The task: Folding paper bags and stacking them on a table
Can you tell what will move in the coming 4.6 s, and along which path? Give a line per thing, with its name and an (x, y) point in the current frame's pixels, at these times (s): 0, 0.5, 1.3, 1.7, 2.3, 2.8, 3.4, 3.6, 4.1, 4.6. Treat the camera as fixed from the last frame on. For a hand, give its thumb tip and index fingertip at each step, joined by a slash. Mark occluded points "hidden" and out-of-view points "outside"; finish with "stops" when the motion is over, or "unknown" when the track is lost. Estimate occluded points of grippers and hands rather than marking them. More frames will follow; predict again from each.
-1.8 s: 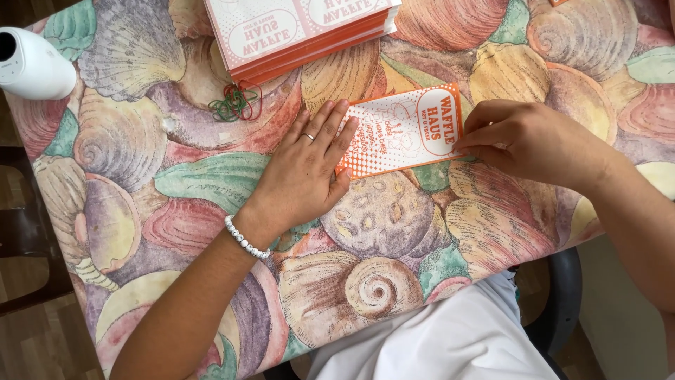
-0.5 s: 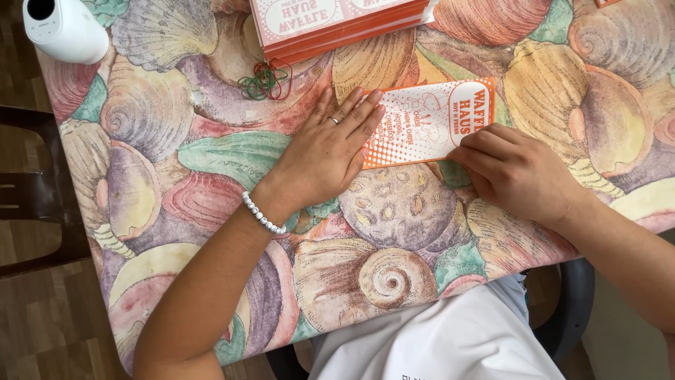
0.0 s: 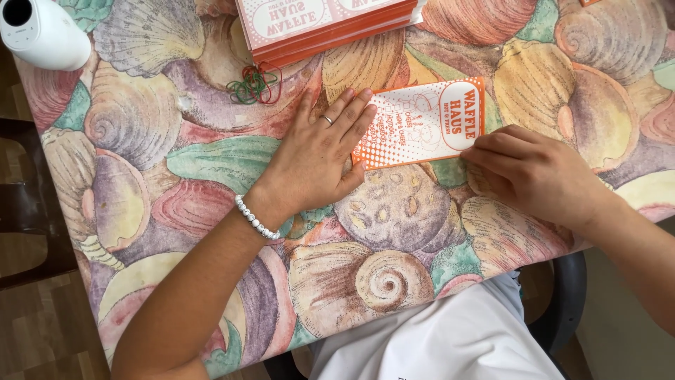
folded orange Waffle Haus paper bags: (415, 122) (395, 131) (406, 126) (395, 136) (415, 123) (461, 45) outside outside outside outside
bunch of unfolded white printed sheets: (327, 15) (327, 15) (327, 15) (327, 15) (327, 15) (327, 15) (327, 15) (327, 15) (327, 15) outside
left hand: (369, 164)/(374, 106) (372, 167)/(373, 104) (367, 164)/(365, 104) (358, 169)/(362, 106) (361, 113)/(356, 89) (361, 26)/(357, 33) (306, 60)/(277, 7) (291, 59)/(276, 16) (282, 22)/(280, 13) (272, 11)/outside
right hand: (476, 169)/(464, 155) (392, 108)/(385, 100) (449, 170)/(445, 169) (409, 114)/(386, 94) (455, 97)/(447, 85) (526, 12)/(517, 19) outside outside outside (288, 10)/(295, 7)

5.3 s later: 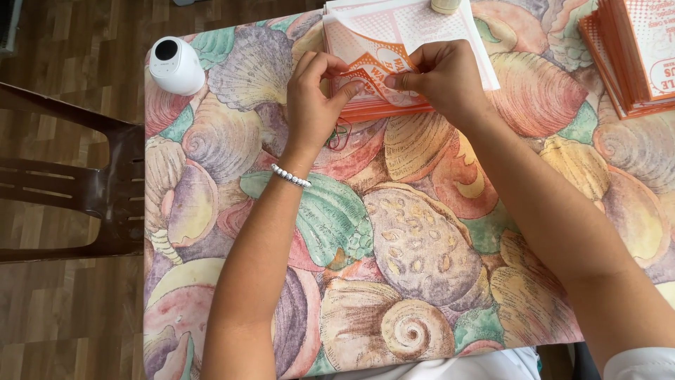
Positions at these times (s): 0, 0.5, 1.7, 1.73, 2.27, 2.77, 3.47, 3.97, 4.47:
bunch of unfolded white printed sheets: (401, 40) (402, 42) (402, 44) (401, 44) (401, 30) (384, 80) (386, 70) (424, 119) (435, 130)
left hand: (364, 83)/(346, 72) (361, 85)/(351, 81) (354, 70)/(351, 68) (353, 72)/(349, 65) (365, 93)/(368, 80) (331, 59)/(312, 35) (329, 56)/(328, 39) (353, 109)/(353, 97) (349, 117)/(357, 110)
right hand: (383, 82)/(395, 76) (389, 75)/(392, 72) (383, 84)/(390, 78) (384, 83)/(389, 79) (401, 55)/(402, 47) (395, 90)/(406, 63) (484, 28)/(482, 9) (483, 117)/(489, 98) (487, 117)/(499, 100)

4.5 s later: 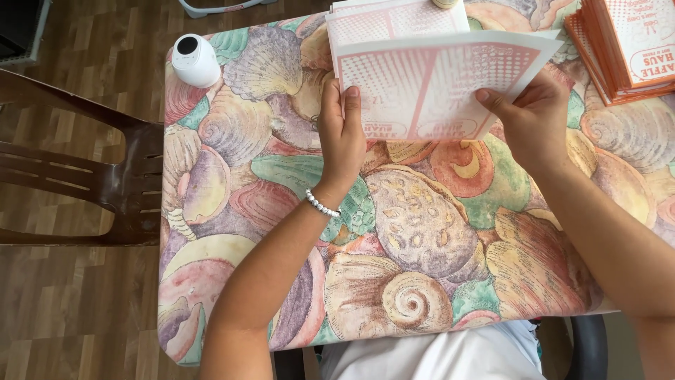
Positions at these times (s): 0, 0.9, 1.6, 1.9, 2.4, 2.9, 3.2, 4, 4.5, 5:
bunch of unfolded white printed sheets: (427, 90) (430, 91) (431, 95) (433, 92) (429, 94) (426, 109) (449, 196) (438, 200) stops
left hand: (352, 89)/(360, 85) (357, 100)/(358, 92) (358, 103)/(360, 102) (360, 102)/(364, 96) (359, 101)/(364, 95) (362, 115)/(364, 127) (358, 164)/(359, 153) (380, 155)/(382, 155) (374, 155)/(377, 157) (370, 155)/(376, 154)
right hand: (477, 94)/(488, 78) (475, 106)/(485, 90) (475, 105)/(485, 103) (477, 104)/(487, 97) (471, 89)/(523, 24) (412, 63)/(438, 72) (419, 127)/(428, 132) (411, 154)/(409, 148) (417, 151)/(418, 152) (421, 149)/(416, 146)

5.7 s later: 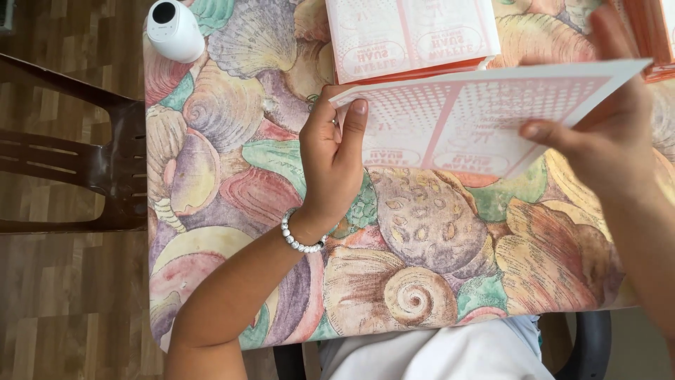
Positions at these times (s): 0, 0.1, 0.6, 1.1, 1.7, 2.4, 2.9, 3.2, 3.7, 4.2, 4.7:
bunch of unfolded white printed sheets: (445, 121) (442, 123) (448, 119) (450, 117) (450, 114) (452, 119) (469, 170) (445, 180) stops
left hand: (361, 103)/(370, 91) (361, 104)/(370, 89) (370, 117)/(372, 122) (370, 120)/(368, 135) (371, 121)/(373, 107) (372, 121)/(376, 108) (384, 168)/(386, 167) (362, 127)/(363, 115) (377, 127)/(381, 123) (375, 126)/(374, 131) (384, 125)/(388, 125)
right hand: (529, 127)/(593, 25) (518, 127)/(548, 66) (512, 130)/(538, 77) (506, 129)/(518, 110) (503, 132)/(514, 111) (474, 128)/(530, 44) (451, 96)/(454, 98) (423, 118)/(418, 117) (423, 125)/(418, 125) (429, 119)/(429, 120) (433, 133)/(414, 125)

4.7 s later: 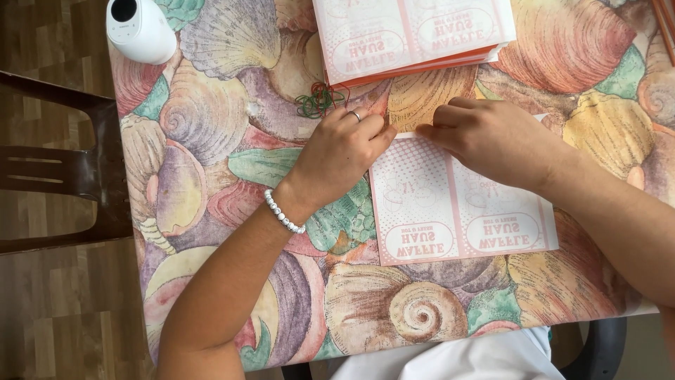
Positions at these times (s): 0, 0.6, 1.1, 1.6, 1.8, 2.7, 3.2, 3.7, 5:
left hand: (385, 134)/(390, 134) (374, 138)/(368, 160) (379, 146)/(375, 150) (393, 161)/(408, 136) (396, 166)/(404, 139) (406, 158)/(435, 131) (424, 161)/(429, 153) (433, 157)/(465, 126) (383, 161)/(412, 137)
right hand: (440, 139)/(418, 132) (443, 145)/(413, 134) (443, 143)/(404, 135) (445, 144)/(422, 136) (452, 143)/(444, 137) (477, 142)/(446, 132) (506, 135)/(495, 133) (528, 130)/(512, 129) (523, 133)/(510, 131)

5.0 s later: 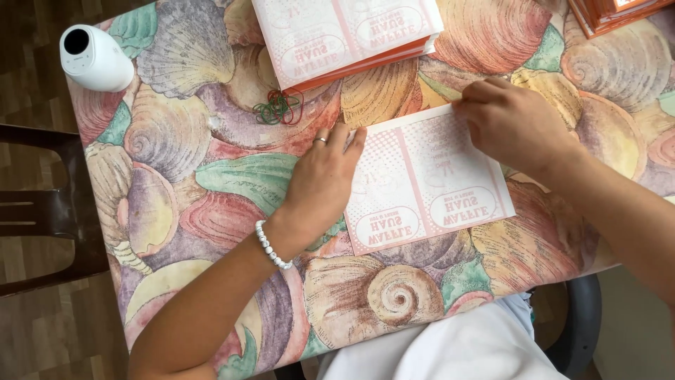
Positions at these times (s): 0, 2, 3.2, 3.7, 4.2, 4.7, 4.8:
bunch of unfolded white printed sheets: (413, 176) (441, 122) (424, 192) (424, 191) stops
left hand: (340, 155)/(364, 130) (406, 113)/(403, 95) (362, 177)/(352, 142) (363, 178)/(345, 136) (362, 176)/(345, 129) stops
right hand: (464, 114)/(454, 114) (486, 55)/outside (359, 126)/(355, 117) (359, 128)/(354, 119) (368, 136)/(371, 137) (380, 134)/(387, 138) (381, 135)/(388, 139)

